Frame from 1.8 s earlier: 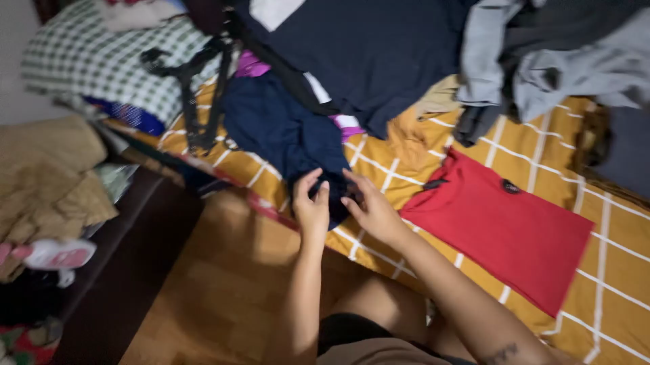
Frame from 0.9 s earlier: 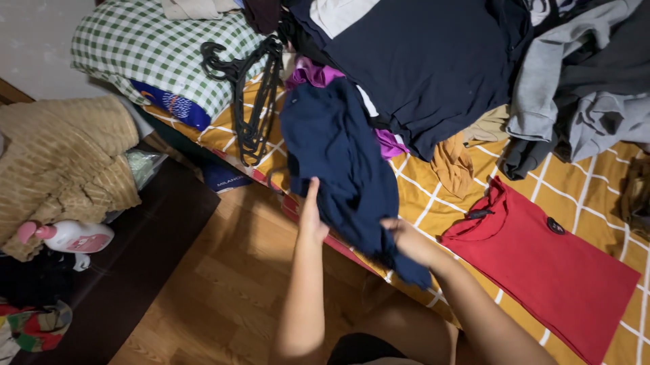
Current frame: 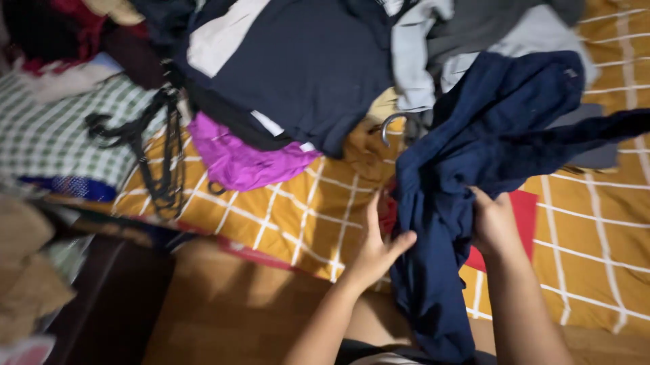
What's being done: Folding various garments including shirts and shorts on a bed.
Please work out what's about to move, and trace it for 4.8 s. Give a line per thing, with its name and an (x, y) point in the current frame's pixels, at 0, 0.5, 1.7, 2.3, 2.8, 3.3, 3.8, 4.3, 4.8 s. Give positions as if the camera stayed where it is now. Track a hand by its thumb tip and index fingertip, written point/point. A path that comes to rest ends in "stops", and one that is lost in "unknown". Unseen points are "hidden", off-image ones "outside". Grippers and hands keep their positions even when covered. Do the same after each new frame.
navy blue trousers: (457, 182) (642, 229) (595, 322) stops
purple shorts: (242, 160) (242, 160) (242, 160) (259, 158) (371, 179) outside outside (613, 243) (613, 243)
folded red shirt: (513, 223) (513, 223) (513, 223) (513, 223) (513, 223) (513, 223) (513, 223) (466, 222) (474, 224)
black plastic hanger: (217, 187) (217, 187) (217, 187) (287, 170) (364, 151) outside outside hidden hidden
left hand: (411, 233)/(378, 192) (565, 257)/(535, 204) (271, 200)/(261, 193) (243, 198)/(243, 191) (322, 185)/(322, 176) (524, 212)/(522, 199) (478, 208)/(473, 198) (394, 204)/(371, 193) (401, 210)/(402, 197)
right hand: (468, 186)/(465, 169) outside/(646, 216) (288, 201)/(279, 189) (283, 177)/(281, 169) (409, 188)/(409, 183) outside (620, 249)/(647, 242) (506, 236)/(525, 237) (529, 222)/(531, 218)

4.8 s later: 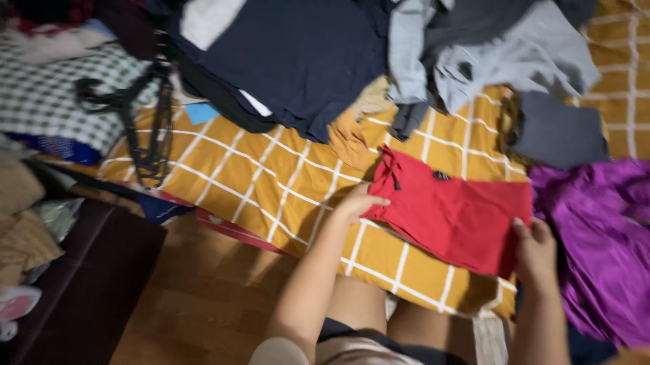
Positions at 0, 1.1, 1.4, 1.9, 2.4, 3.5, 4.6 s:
purple shorts: (601, 243) (601, 243) (601, 243) (601, 243) (601, 243) outside (450, 239)
folded red shirt: (452, 215) (236, 163) (232, 162) (249, 175) (236, 168) stops
black plastic hanger: hidden hidden hidden hidden outside outside (433, 189)
left hand: (386, 200)/(388, 188) (179, 181)/(163, 164) (205, 153)/(190, 140) (233, 149)/(217, 133) (413, 175)/(405, 145) outside (386, 188)/(383, 183)
right hand: (515, 217)/(517, 213) (282, 174)/(291, 152) (273, 168)/(287, 135) (277, 179)/(297, 152) (375, 210)/(374, 189) outside (554, 199)/(550, 201)

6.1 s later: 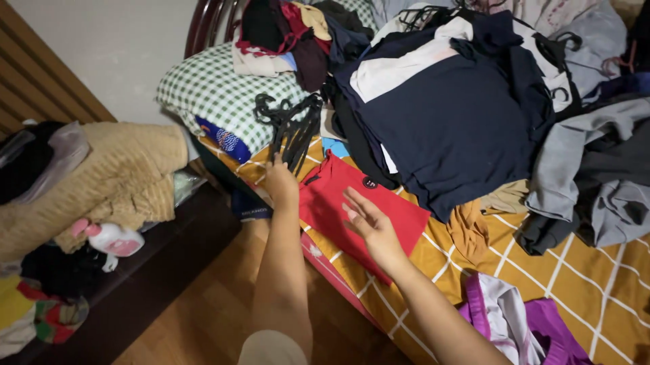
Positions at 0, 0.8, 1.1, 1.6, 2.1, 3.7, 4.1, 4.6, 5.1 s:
purple shorts: (518, 324) outside outside outside outside hidden outside outside outside
left hand: (285, 161)/(279, 148) (483, 287)/(485, 279) outside/(506, 351) (609, 245)/(611, 230) outside (649, 340)/outside (649, 276)/(639, 262) outside outside
right hand: (351, 211)/(349, 188) (536, 350)/(534, 338) outside outside unknown

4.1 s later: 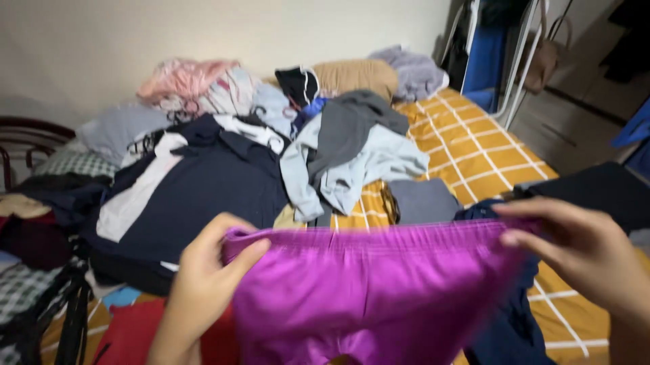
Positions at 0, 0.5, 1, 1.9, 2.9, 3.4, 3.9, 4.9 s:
purple shorts: (371, 289) (384, 283) (342, 227) (376, 287) (373, 230) (378, 250) (374, 249) (381, 230)
left hand: (261, 250)/(253, 246) (256, 227)/(254, 215) (232, 175)/(230, 166) (340, 182)/(344, 168) (352, 167)/(356, 158) (387, 178)/(383, 162) (392, 212)/(381, 166) (319, 199)/(304, 198)
right hand: (523, 253)/(515, 223) (567, 231)/(562, 207) (447, 211)/(441, 205) (440, 228)/(432, 218) (423, 203)/(434, 196) (391, 216)/(397, 166) (407, 197)/(405, 171) (475, 181)/(484, 167)

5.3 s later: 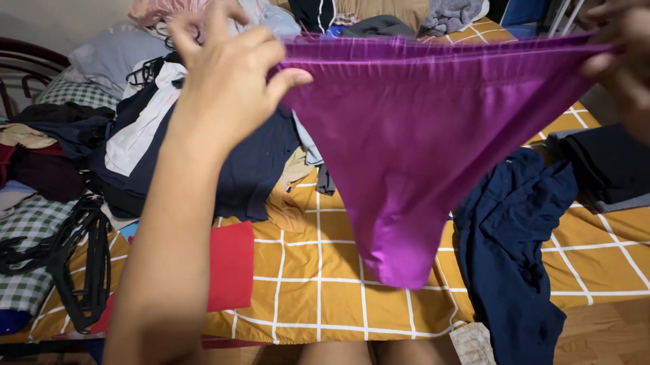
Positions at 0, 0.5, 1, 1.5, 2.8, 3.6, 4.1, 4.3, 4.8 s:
purple shorts: (416, 137) (400, 138) (386, 173) (404, 154) (395, 99) (374, 275) (374, 287) (374, 296) (372, 290)
left hand: (305, 82)/(275, 66) (287, 60)/(271, 47) (281, 79)/(290, 64) (447, 74)/(439, 49) (356, 16)/outside outside/(358, 353) outside outside outside
right hand: (573, 67)/(566, 60) (535, 80)/(565, 51) (521, 73)/(504, 70) (455, 55)/(446, 40) (448, 31)/(451, 11) outside/(408, 364) outside outside outside

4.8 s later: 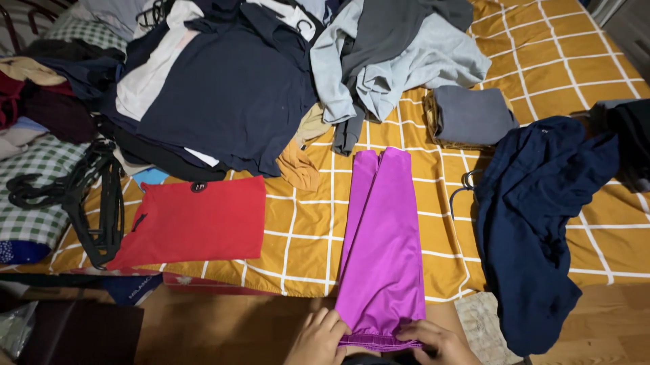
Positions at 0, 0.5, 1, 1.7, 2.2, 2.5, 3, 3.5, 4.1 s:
purple shorts: (383, 251) (391, 215) (390, 208) (391, 209) (387, 231) (388, 230) (392, 234) (386, 233) (386, 230)
left hand: (345, 347)/(347, 329) (361, 184)/(356, 171) (367, 204)/(352, 186) (359, 219)/(343, 207) (357, 258)/(345, 237) (361, 205)/(349, 199) (362, 186)/(354, 190) (389, 205)/(380, 184) (389, 204)/(381, 184)
right hand: (417, 349)/(403, 335) (427, 194)/(426, 176) (424, 206)/(422, 198) (433, 220)/(434, 217) (417, 266)/(426, 250) (424, 212)/(432, 206) (416, 198)/(425, 192) (390, 208)/(395, 187) (391, 208)/(395, 187)

